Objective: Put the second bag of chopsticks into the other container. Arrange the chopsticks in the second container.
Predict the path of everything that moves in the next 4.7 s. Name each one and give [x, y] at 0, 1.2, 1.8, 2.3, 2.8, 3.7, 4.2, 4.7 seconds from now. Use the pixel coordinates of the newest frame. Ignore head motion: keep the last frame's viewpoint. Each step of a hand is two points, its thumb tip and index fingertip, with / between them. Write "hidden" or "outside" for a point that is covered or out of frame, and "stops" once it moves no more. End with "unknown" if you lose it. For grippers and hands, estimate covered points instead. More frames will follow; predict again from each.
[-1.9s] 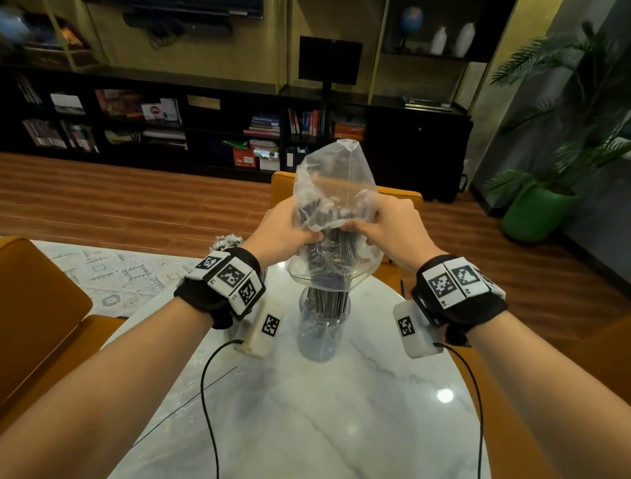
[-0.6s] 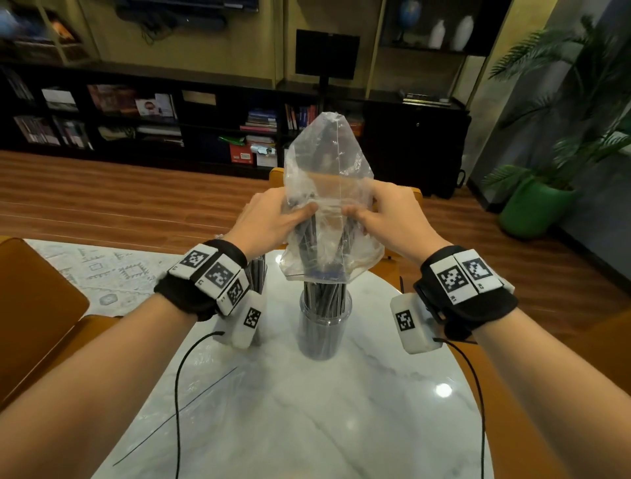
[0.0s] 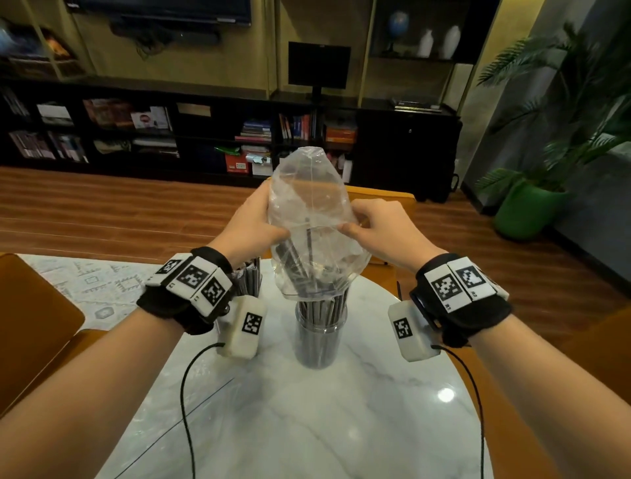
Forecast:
clear plastic bag: [314, 221] outside [277, 437] stops
left hand: [292, 236]/[293, 188] outside unknown
right hand: [336, 222]/[346, 228] [423, 476]/outside unknown

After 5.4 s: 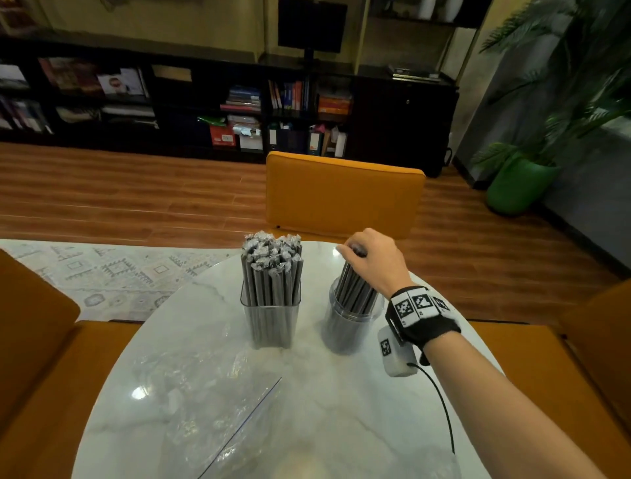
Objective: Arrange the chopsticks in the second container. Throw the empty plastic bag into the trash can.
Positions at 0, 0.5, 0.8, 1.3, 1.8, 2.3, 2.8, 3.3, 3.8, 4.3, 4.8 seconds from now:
clear plastic bag: [422, 464] [422, 464] [422, 464] [422, 464] [414, 475] outside outside [81, 470] [217, 436] [185, 433] [157, 416]
clear plastic bag with blue zip strip: [207, 407] [207, 407] [207, 407] [207, 407] [207, 407] [207, 407] [207, 407] [207, 407] [207, 407] [200, 440] [176, 430]

